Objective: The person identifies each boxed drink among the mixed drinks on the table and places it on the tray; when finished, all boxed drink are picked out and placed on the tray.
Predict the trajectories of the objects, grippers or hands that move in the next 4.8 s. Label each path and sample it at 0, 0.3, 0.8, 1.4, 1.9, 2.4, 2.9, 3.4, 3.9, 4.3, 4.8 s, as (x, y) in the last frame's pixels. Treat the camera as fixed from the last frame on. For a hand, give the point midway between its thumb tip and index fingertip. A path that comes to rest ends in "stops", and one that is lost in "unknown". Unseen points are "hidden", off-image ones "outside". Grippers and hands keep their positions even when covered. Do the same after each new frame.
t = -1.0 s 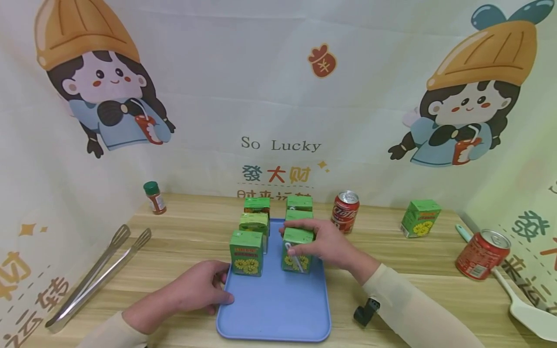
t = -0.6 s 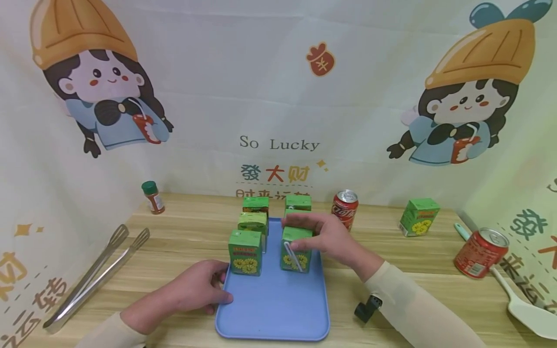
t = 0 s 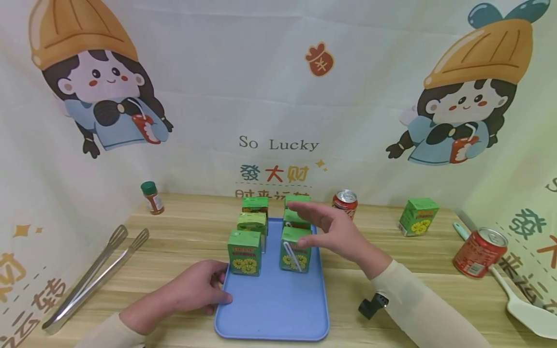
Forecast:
green drink carton with yellow flowers: (419, 217) (419, 217) (419, 217) (419, 217) (419, 217) (419, 217) (412, 216) (408, 220) (404, 224) (400, 226) (397, 228)
right hand: (287, 220) (292, 216) (305, 224) (336, 216) (365, 199) (384, 195) (391, 200) (391, 201) (384, 204) (381, 206) (376, 205)

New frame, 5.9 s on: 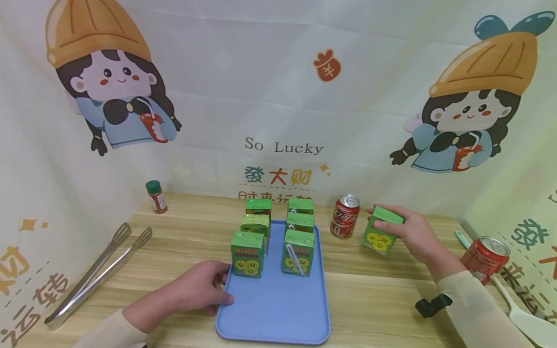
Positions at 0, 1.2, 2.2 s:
green drink carton with yellow flowers: (382, 230) (338, 261) (300, 281)
right hand: (360, 211) (315, 241) (278, 261)

